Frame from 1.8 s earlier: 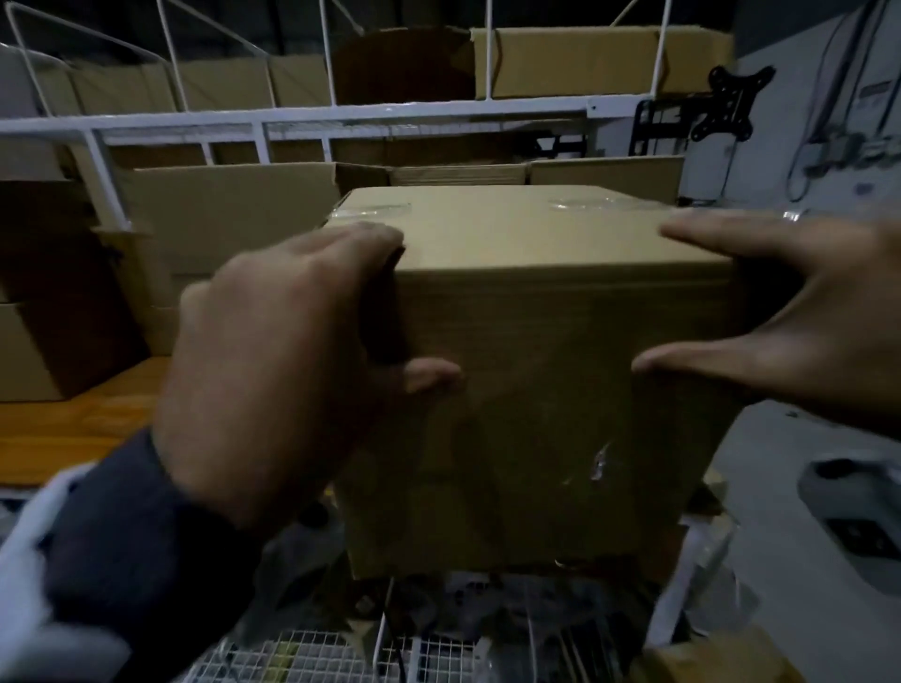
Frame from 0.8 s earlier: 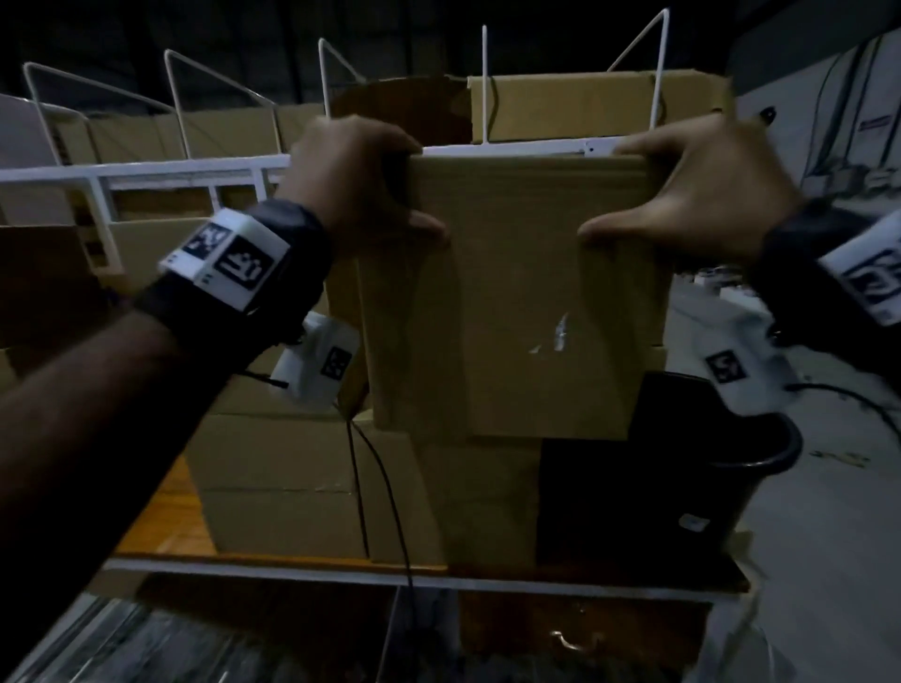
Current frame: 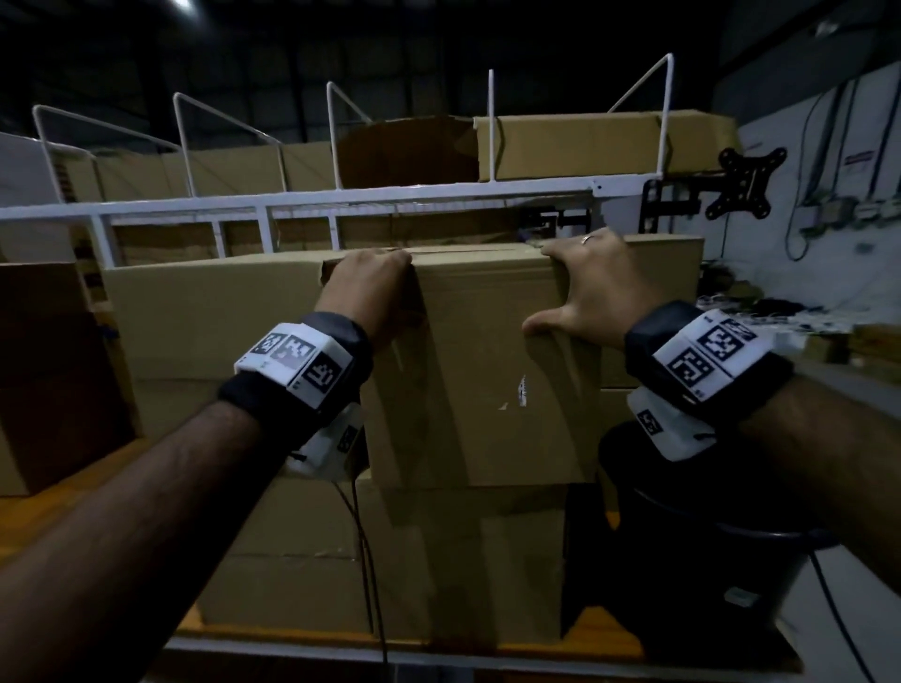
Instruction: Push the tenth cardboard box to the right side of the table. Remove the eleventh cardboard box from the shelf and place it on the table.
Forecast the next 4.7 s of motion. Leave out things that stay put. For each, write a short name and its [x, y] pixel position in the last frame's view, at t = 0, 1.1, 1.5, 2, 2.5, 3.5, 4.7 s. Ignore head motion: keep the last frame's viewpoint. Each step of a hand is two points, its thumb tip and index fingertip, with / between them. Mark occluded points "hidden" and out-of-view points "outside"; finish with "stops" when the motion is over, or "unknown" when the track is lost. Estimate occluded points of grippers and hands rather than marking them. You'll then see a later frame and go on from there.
taped brown cardboard box: [45, 321] [45, 321] [45, 321] [45, 321] [45, 321] [45, 321] outside
left hand: [417, 312]/[410, 268] [403, 317]/[392, 265] [407, 330]/[378, 257] [242, 515]/[182, 405] outside outside outside
right hand: [520, 325]/[542, 257] [502, 325]/[526, 256] [495, 329]/[513, 247] [320, 514]/[331, 399] [21, 584]/[49, 463] outside outside

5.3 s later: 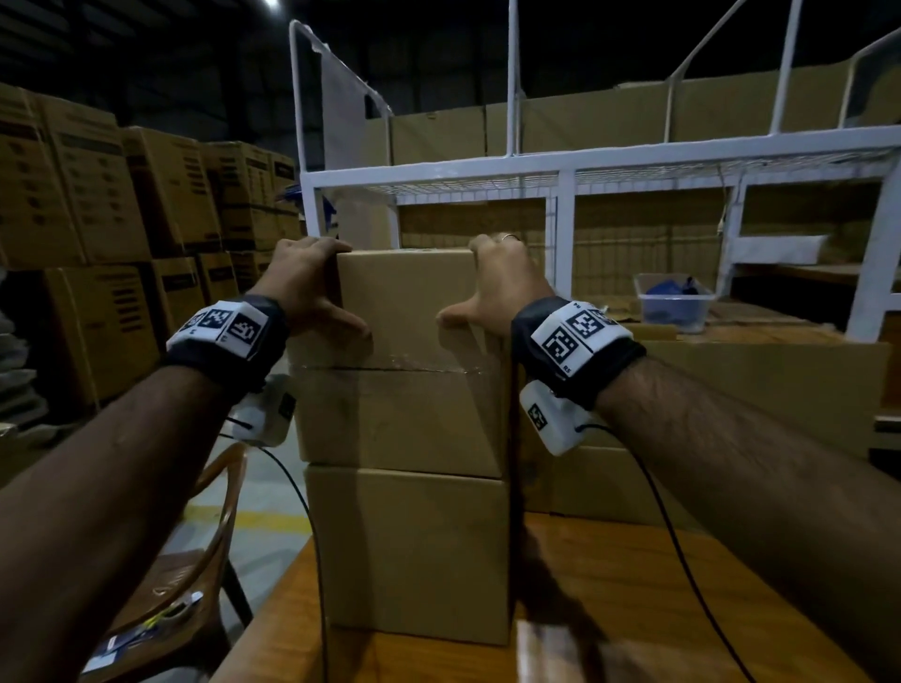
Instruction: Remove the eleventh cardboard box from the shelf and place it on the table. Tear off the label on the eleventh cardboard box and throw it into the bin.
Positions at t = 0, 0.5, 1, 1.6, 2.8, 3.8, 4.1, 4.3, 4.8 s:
taped brown cardboard box: [405, 363] [434, 368] [441, 366] [541, 353] outside outside outside outside outside
left hand: [376, 332]/[352, 256] [384, 321]/[357, 250] [393, 330]/[369, 252] [485, 313]/[457, 207] outside/[827, 545] outside/[840, 593] outside/[862, 628] outside/[879, 646] outside/[884, 613]
right hand: [436, 316]/[469, 261] [484, 314]/[512, 259] [479, 323]/[511, 262] [598, 311]/[635, 220] outside outside outside outside outside

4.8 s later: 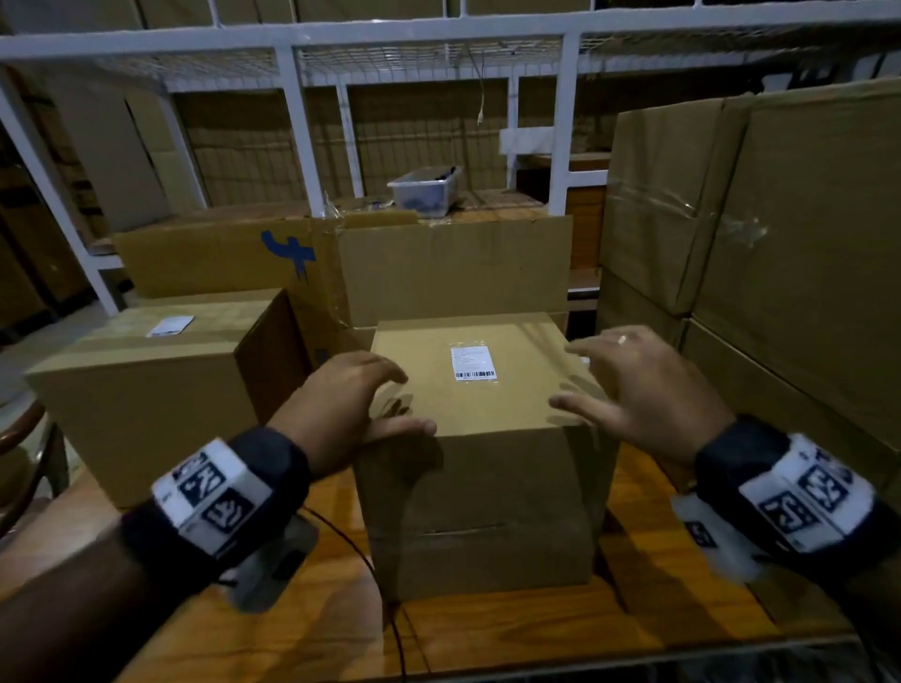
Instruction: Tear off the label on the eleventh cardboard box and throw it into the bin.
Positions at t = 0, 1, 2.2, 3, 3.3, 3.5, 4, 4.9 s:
white barcode label: [473, 362] [464, 351] [449, 346] [496, 340] [572, 377] [622, 431] hidden hidden
left hand: [438, 432]/[414, 383] [464, 397]/[439, 336] [466, 397]/[440, 343] [461, 396]/[428, 360] [486, 369]/[461, 344] [543, 412]/[518, 394] [652, 521]/[650, 525] outside
right hand: [551, 408]/[560, 346] [483, 348]/[482, 343] [468, 340]/[476, 327] [511, 322]/[514, 322] [549, 347]/[544, 332] [558, 369]/[556, 359] [695, 501]/[685, 507] outside

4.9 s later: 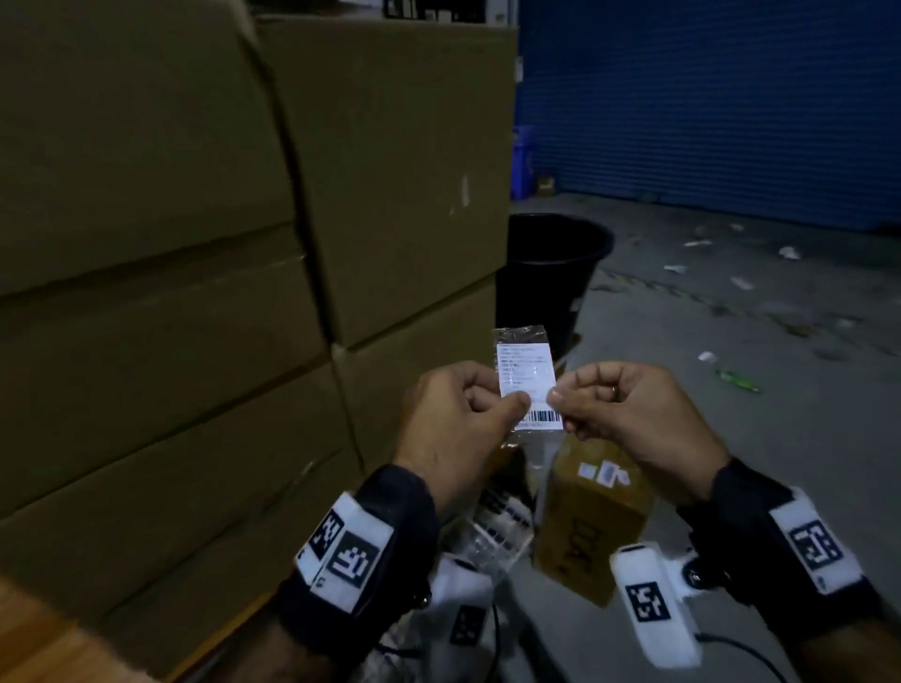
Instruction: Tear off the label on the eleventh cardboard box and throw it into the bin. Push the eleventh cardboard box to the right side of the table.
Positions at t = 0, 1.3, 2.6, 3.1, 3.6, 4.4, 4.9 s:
white barcode label: [528, 384] [553, 259] hidden hidden hidden hidden hidden
left hand: [519, 403]/[509, 406] [539, 241]/[530, 238] outside/[59, 630] unknown
right hand: [541, 403]/[546, 400] [553, 239]/[564, 242] [230, 590]/[201, 537] outside outside outside outside

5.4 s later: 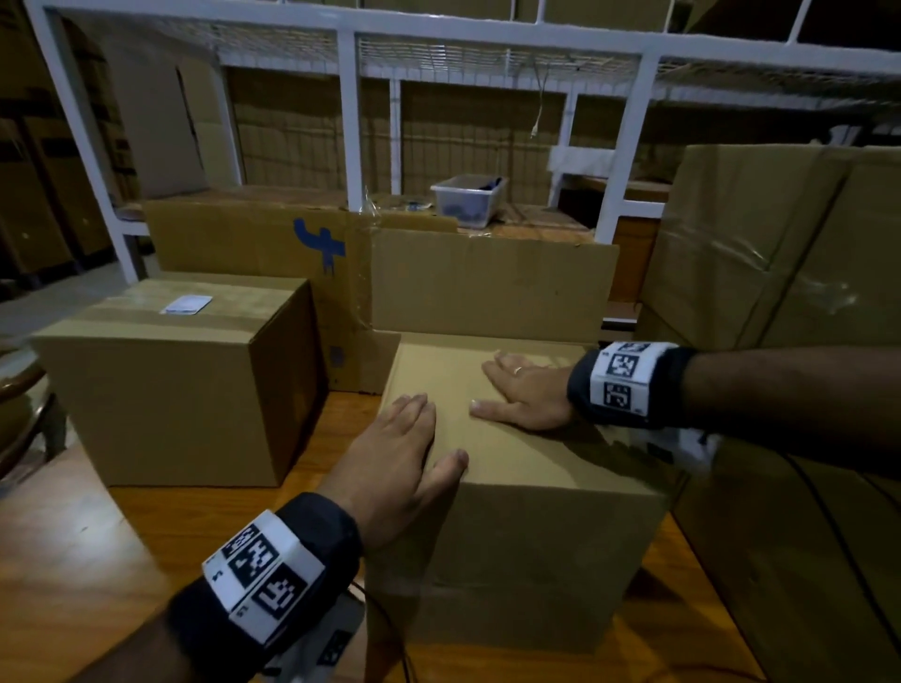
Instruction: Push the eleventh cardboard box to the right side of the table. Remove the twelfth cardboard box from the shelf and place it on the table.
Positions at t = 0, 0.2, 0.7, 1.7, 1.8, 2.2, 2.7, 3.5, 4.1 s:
taped brown cardboard box: [510, 486] [509, 489] [494, 491] [572, 448] [576, 442] [580, 416] [580, 404] [574, 399] [595, 395]
left hand: [466, 449]/[442, 390] [464, 447]/[440, 390] [481, 459]/[445, 390] [577, 455]/[563, 364] [583, 446]/[569, 359] [595, 417]/[581, 345] [593, 400]/[578, 336] [587, 394]/[574, 342] [510, 430]/[477, 347]
right hand: [467, 415]/[475, 368] [477, 430]/[485, 380] [490, 462]/[494, 402] [646, 447]/[634, 387] [646, 436]/[637, 383] [657, 407]/[652, 361] [655, 392]/[651, 348] [647, 390]/[646, 350] [544, 419]/[549, 356]

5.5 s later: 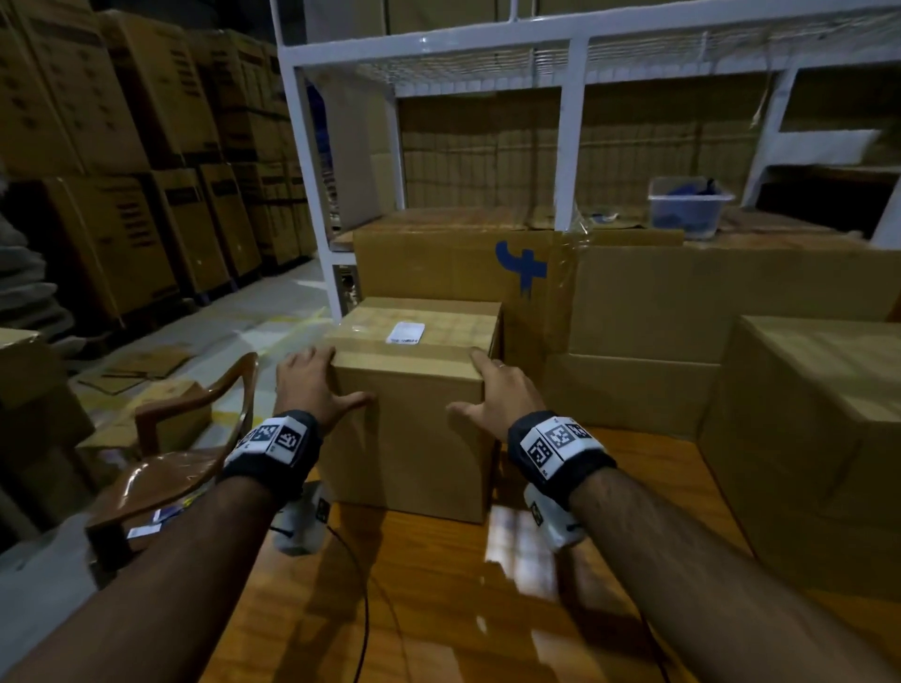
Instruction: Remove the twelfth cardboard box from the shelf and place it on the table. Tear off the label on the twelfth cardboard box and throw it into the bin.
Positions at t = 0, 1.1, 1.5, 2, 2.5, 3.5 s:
brown cardboard box with a label: [411, 408] [436, 424] [490, 468] [650, 554] outside outside
left hand: [372, 393]/[332, 346] [396, 411]/[343, 362] [441, 462]/[386, 393] [606, 579]/[523, 454] outside/[715, 613] outside/[717, 650]
right hand: [447, 407]/[475, 351] [479, 423]/[512, 361] [550, 482]/[595, 399] [839, 679]/[860, 508] outside outside

